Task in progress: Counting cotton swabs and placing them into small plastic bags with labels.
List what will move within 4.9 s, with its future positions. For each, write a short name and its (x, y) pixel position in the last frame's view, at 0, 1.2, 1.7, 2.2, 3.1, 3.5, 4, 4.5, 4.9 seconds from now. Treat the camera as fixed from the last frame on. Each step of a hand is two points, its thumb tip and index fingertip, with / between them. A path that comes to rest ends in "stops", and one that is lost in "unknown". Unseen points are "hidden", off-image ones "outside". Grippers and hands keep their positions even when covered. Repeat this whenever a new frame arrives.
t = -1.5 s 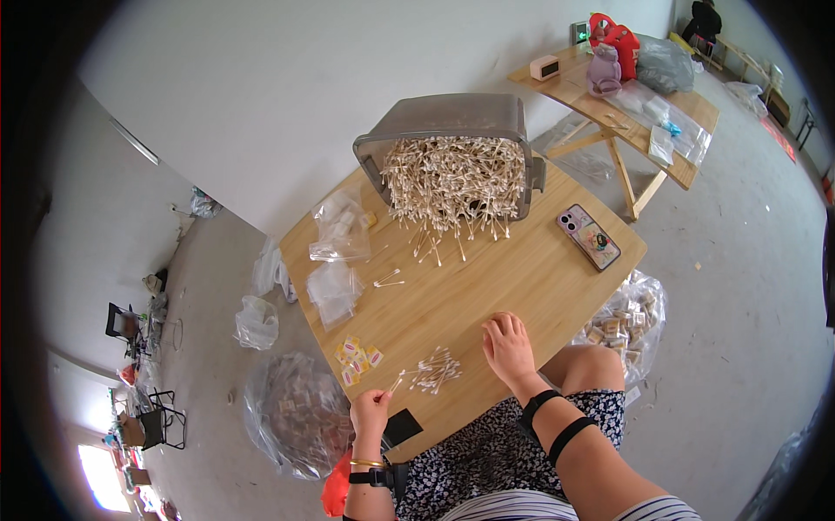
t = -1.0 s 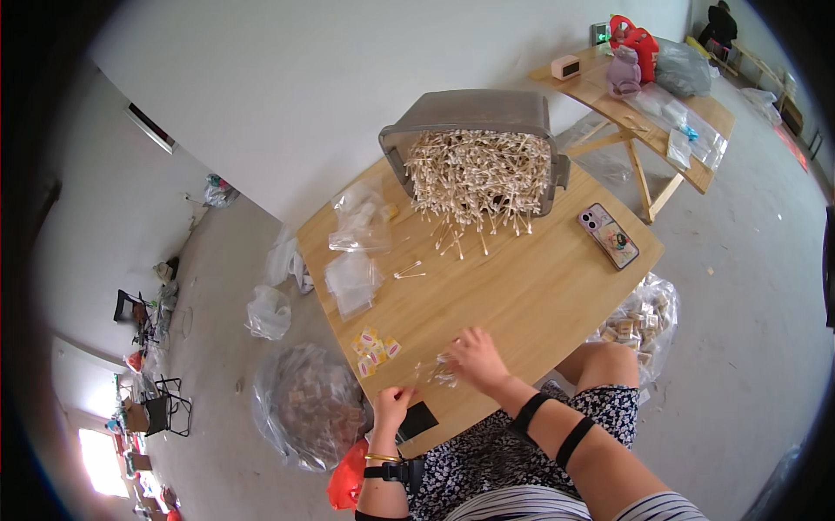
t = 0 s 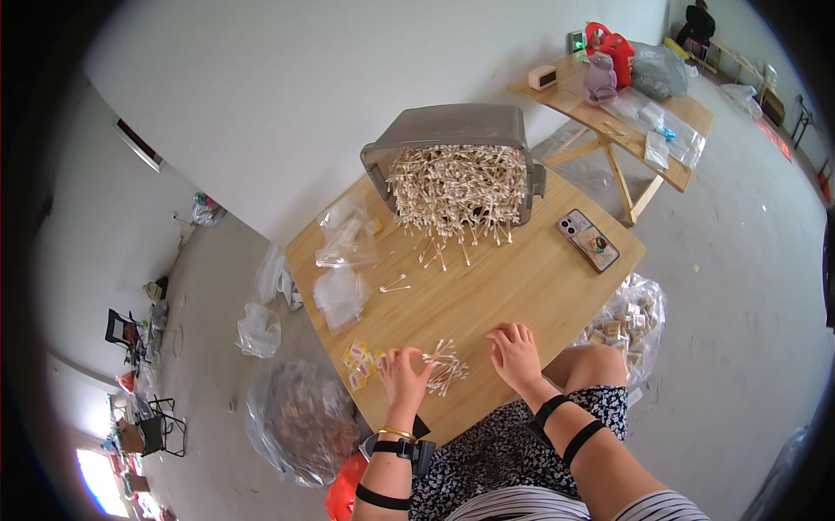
pair of cotton swabs: (394, 284) (394, 284) (394, 284) (400, 281) (421, 342) (418, 345) (416, 347) hidden hidden
pinch of cotton swabs: (433, 253) (433, 253) (433, 253) (433, 253) (433, 253) (434, 256) (422, 307) (427, 330) hidden
left hand: (435, 369)/(420, 356) (450, 381)/(437, 356) (447, 375)/(433, 359) (410, 293)/(392, 273) (426, 322)/(418, 315) (436, 256)/(416, 239) (412, 318)/(411, 312) (434, 349)/(409, 328) (448, 361)/(414, 335)
right hand: (495, 347)/(491, 337) (429, 371)/(424, 355) (497, 324)/(498, 308) (497, 327)/(499, 312) (490, 330)/(495, 315) stops

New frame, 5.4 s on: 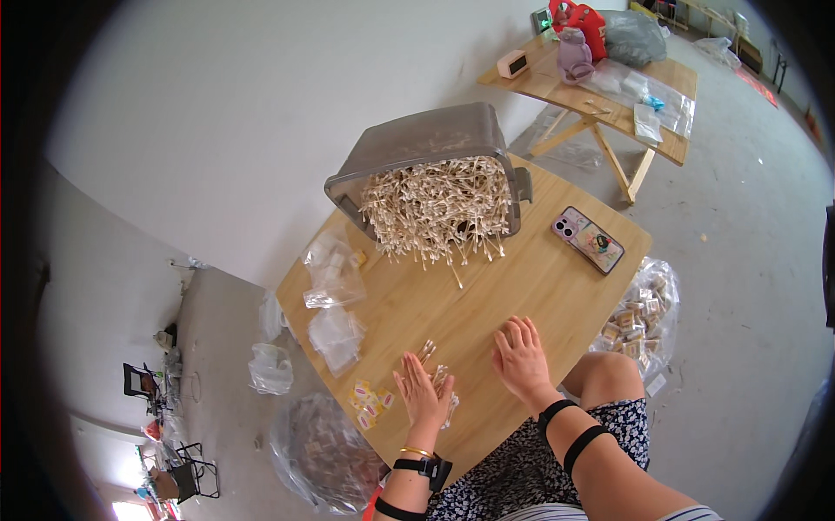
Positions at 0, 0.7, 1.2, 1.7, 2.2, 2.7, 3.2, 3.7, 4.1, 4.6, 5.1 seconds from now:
batch of cotton swabs: (441, 384) (436, 383) (455, 386) (447, 377) (435, 369) (430, 369) (430, 371) (432, 376) (430, 376) (431, 374) (435, 364)
left hand: (454, 378)/(410, 355) (453, 398)/(400, 370) (476, 398)/(432, 374) (476, 397)/(430, 370) (472, 393)/(429, 363) (487, 421)/(451, 390) (477, 416)/(447, 383) (479, 428)/(448, 399) (489, 453)/(462, 422) (477, 421)/(444, 389) (455, 373)/(417, 348)

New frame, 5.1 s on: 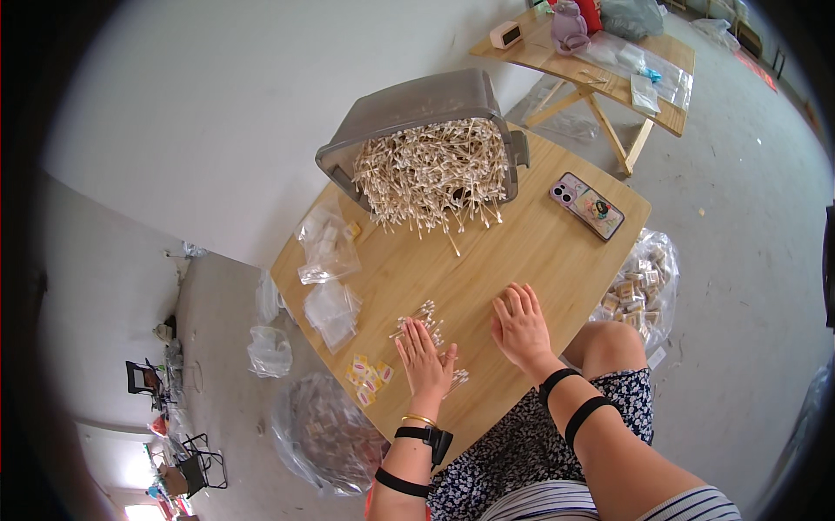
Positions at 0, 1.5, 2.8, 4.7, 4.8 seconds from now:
left hand: (455, 346)/(416, 321) (416, 337)/(378, 318) (462, 326)/(417, 304) (473, 360)/(417, 328) (476, 356)/(428, 328)
right hand: (496, 318)/(498, 300) (498, 316)/(500, 298) (483, 317)/(486, 280) (480, 317)/(484, 281) unknown

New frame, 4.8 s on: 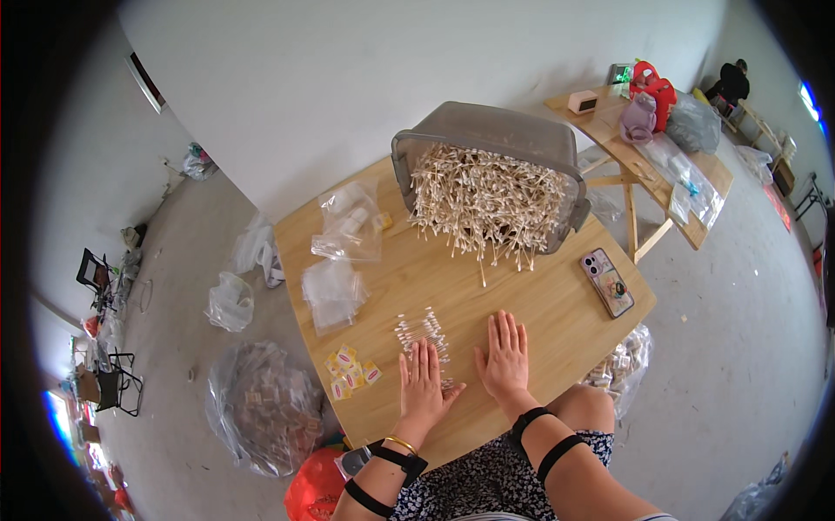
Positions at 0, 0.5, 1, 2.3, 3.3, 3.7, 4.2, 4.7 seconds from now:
batch of cotton swabs: (424, 340) (434, 346) (436, 354) (431, 365) (433, 357) (433, 351) (431, 357) (429, 364)
left hand: (464, 384)/(427, 343) (460, 355)/(422, 320) (454, 337)/(419, 305) (411, 349)/(390, 323) (459, 363)/(421, 331) (466, 363)/(425, 328) unknown

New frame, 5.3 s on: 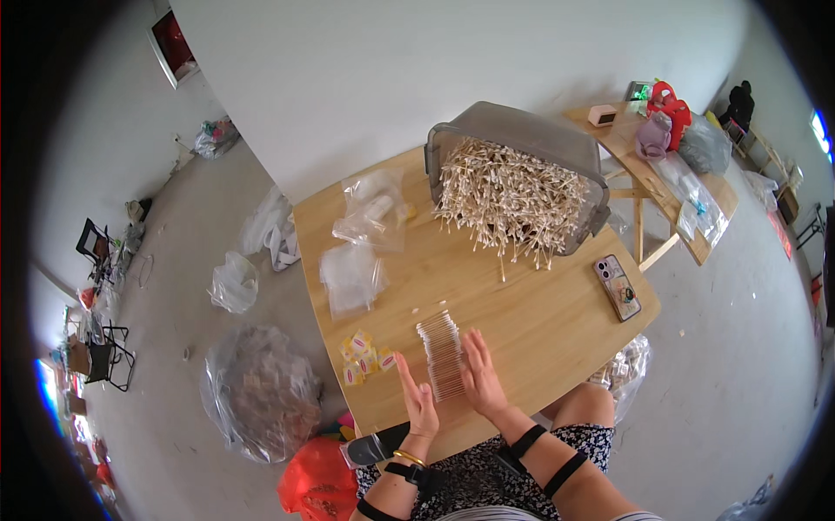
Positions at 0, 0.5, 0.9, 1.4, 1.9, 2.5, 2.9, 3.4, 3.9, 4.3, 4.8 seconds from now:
small bunch of cotton swabs: hidden hidden hidden hidden (495, 235) (463, 280) (442, 281) (431, 297) (436, 304) stops
left hand: (428, 384)/(401, 354) (431, 350)/(403, 324) (432, 322)/(411, 299) (431, 333)/(417, 311) (444, 338)/(429, 317) (444, 335)/(427, 316) (445, 334)/(426, 316) (447, 333)/(420, 304) (444, 333)/(418, 306) (441, 331)/(412, 305) (395, 315)/(392, 298)
right hand: (457, 368)/(461, 336) (445, 342)/(442, 315) (437, 317)/(437, 290) (483, 278)/(483, 254) (476, 255)/(481, 241) (471, 297)/(471, 275) (447, 294)/(450, 276) (435, 297)/(426, 290) (449, 286)/(449, 283) (434, 292)/(433, 289) (469, 280)/(464, 276)

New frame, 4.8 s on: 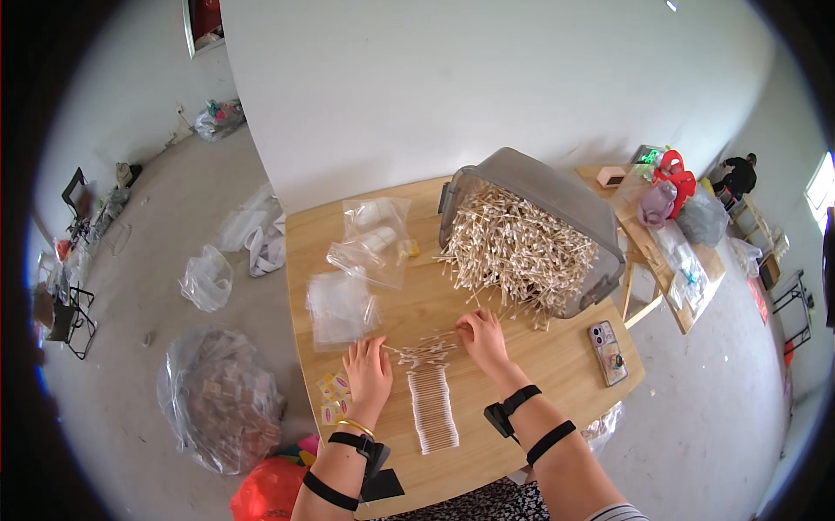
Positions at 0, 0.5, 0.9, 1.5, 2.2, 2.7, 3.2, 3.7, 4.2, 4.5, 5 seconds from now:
small bunch of cotton swabs: (425, 352) (419, 354) (421, 349) hidden hidden (421, 336) (416, 331) (417, 331) (423, 330) (417, 327) (416, 331)
left hand: (383, 356)/(381, 338) (394, 358)/(391, 347) (423, 354)/(403, 326) unknown
right hand: (463, 330)/(459, 325) (444, 333)/(439, 330) (432, 334)/(427, 321) (476, 378)/(494, 354) unknown

